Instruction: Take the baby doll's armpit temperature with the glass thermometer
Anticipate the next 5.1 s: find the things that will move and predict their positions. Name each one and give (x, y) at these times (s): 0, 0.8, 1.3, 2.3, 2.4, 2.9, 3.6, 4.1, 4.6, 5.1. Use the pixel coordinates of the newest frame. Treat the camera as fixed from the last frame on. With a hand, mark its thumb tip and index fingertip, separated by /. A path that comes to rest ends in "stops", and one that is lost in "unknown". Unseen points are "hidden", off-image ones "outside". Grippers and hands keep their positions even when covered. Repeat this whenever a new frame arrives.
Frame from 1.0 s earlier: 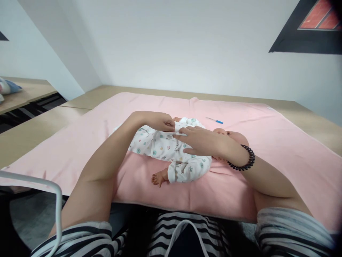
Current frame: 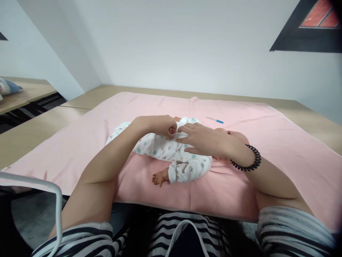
left hand: (171, 138)/(168, 138) (169, 137)/(165, 135) (169, 137)/(172, 137) (161, 137)/(154, 131) (158, 137)/(151, 131) (158, 137)/(149, 134) (155, 139)/(148, 137) (156, 139)/(149, 136) (153, 135)/(148, 133) (167, 138)/(160, 135)
right hand: (186, 150)/(178, 144) (189, 159)/(180, 153) (186, 159)/(173, 142) (187, 156)/(171, 135) (187, 156)/(171, 133) (192, 156)/(186, 158) (189, 162)/(186, 168) (192, 167)/(185, 170) (183, 189)/(177, 173) (189, 162)/(188, 154)

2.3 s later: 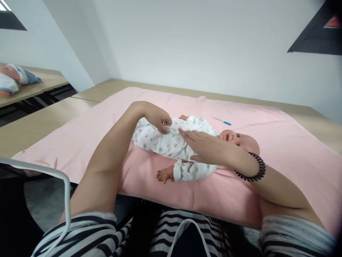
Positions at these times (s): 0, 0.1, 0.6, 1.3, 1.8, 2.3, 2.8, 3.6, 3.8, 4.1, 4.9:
left hand: (168, 134)/(162, 128) (165, 134)/(159, 127) (165, 133)/(156, 131) (162, 136)/(155, 133) (162, 136)/(156, 132) (161, 131)/(155, 130) (175, 135)/(168, 131) (196, 140)/(193, 139) (193, 143)/(188, 142) (194, 153)/(186, 152) (183, 161)/(185, 169)
right hand: (193, 156)/(178, 133) (192, 156)/(178, 131) (198, 156)/(192, 158) (195, 162)/(191, 168) (197, 166)/(190, 170) (187, 188)/(182, 172) (195, 161)/(194, 153) (201, 157)/(199, 144) (201, 159)/(198, 145) (199, 162)/(197, 151) (193, 172)/(194, 161)

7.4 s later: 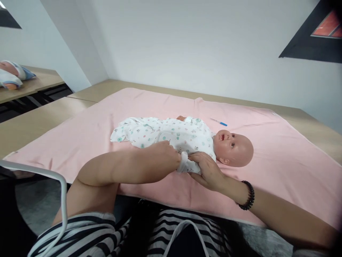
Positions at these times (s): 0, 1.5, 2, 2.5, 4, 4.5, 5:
left hand: (170, 167)/(169, 172) (170, 160)/(169, 163) (176, 153)/(172, 160) (174, 147)/(173, 157) (170, 159)/(165, 165) (177, 164)/(168, 171) (172, 157)/(167, 167)
right hand: (189, 172)/(188, 160) (191, 173)/(192, 165) (192, 177)/(190, 173) (190, 173)/(185, 170) (190, 174)/(195, 158) (191, 177)/(193, 170) (192, 181)/(191, 156)

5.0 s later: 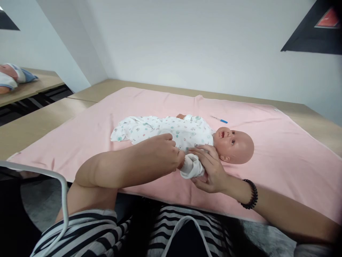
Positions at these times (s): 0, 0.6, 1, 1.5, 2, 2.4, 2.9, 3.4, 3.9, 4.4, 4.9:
left hand: (171, 155)/(166, 165) (176, 160)/(172, 168) (176, 158)/(172, 167) (172, 157)/(171, 167) (178, 162)/(174, 170) (182, 164)/(180, 168) (191, 166)/(186, 170) (192, 169)/(187, 176) (173, 154)/(180, 157) (168, 161)/(175, 157) (179, 164)/(178, 165)
right hand: (191, 178)/(190, 154) (190, 180)/(189, 160) (191, 180)/(189, 159) (194, 179)/(195, 161) (192, 178)/(193, 166) (186, 187)/(189, 155) (186, 182)/(189, 163) (186, 183)/(189, 168) (185, 178)/(189, 152) (189, 173)/(189, 163) (187, 175)/(185, 165)

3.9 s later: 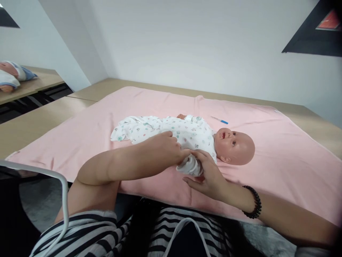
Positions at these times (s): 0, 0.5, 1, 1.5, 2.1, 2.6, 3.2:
left hand: (174, 154)/(180, 158) (169, 162)/(175, 158) (180, 164)/(179, 166) (180, 140)/(178, 141) (177, 145)/(182, 130) (183, 153)/(185, 135) (183, 148)/(183, 137)
right hand: (185, 179)/(190, 153) (189, 174)/(190, 164) (188, 176)/(185, 166) (189, 172)/(186, 156) (207, 144)/(208, 138) (194, 152)/(199, 140) (194, 147)/(201, 143)

